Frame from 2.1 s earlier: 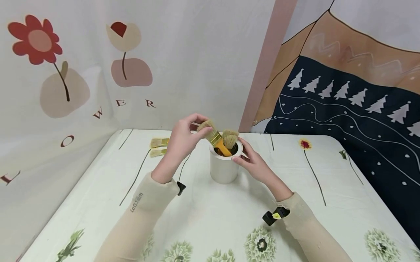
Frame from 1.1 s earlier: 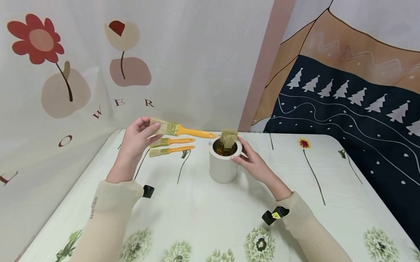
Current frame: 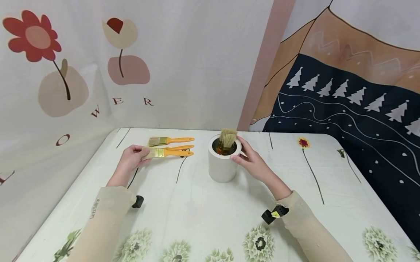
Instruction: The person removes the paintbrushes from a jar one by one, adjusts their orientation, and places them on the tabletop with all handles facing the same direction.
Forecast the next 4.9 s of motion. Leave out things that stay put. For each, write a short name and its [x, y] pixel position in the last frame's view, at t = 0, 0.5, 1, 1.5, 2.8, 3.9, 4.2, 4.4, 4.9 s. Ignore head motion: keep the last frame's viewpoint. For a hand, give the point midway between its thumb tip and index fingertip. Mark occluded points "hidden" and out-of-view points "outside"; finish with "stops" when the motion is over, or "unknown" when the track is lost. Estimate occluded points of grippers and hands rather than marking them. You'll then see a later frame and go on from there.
left hand: [141, 149] [140, 154] [139, 155] [138, 146] [159, 130] [203, 131] [214, 135] [219, 137] [227, 141]

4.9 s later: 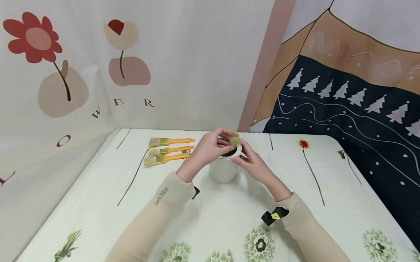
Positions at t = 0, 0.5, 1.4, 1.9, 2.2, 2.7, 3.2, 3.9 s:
narrow orange-handled paintbrush: hidden hidden [226, 148] [223, 145] [221, 143] [207, 136] [185, 132] [170, 140]
left hand: [228, 142] [232, 145] [225, 137] [216, 129] [210, 125] [187, 123] [160, 125] [143, 136]

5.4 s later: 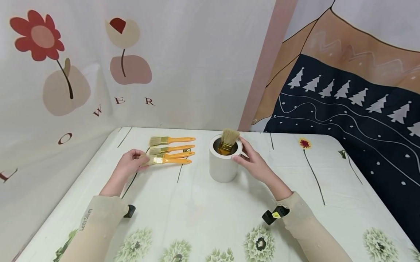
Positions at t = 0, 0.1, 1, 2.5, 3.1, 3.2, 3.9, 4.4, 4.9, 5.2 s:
left hand: [141, 157] [140, 158] [134, 163] [139, 142] [154, 136] [159, 135] [183, 130] [200, 131] [212, 133] [219, 135]

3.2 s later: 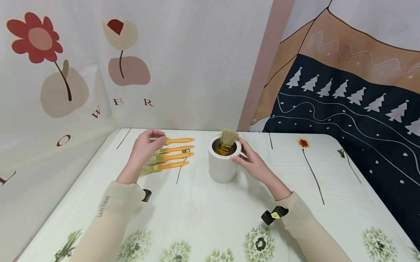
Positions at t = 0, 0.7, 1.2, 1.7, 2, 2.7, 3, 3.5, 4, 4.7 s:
left hand: [158, 136] [182, 130] [198, 132] [211, 134] [218, 135] [227, 141] [227, 143] [226, 143] [228, 149] [224, 140]

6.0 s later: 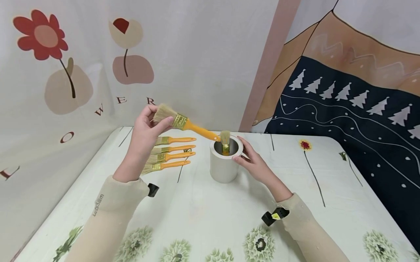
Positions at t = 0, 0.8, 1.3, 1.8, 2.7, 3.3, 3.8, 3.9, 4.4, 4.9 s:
wide orange-handled paintbrush: [187, 125] [169, 138] [168, 152] [166, 163] [164, 170] [163, 173] stops
left hand: [163, 115] [143, 128] [146, 145] [144, 159] [137, 170] [133, 176] [131, 173] [129, 171] [130, 162] [139, 152]

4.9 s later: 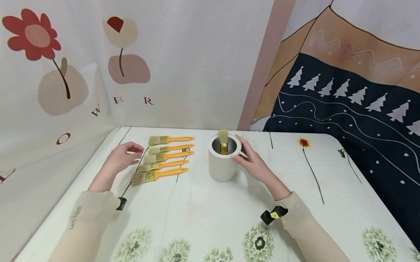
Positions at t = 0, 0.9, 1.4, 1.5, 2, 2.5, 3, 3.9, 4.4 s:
narrow orange-handled paintbrush: [224, 151] [224, 151] [224, 151] [224, 151] [224, 151] [224, 151] [223, 151] [219, 141] [195, 135]
left hand: [136, 152] [160, 134] [180, 128] [185, 128] [207, 130] [217, 134] [217, 135] [200, 124] [167, 123]

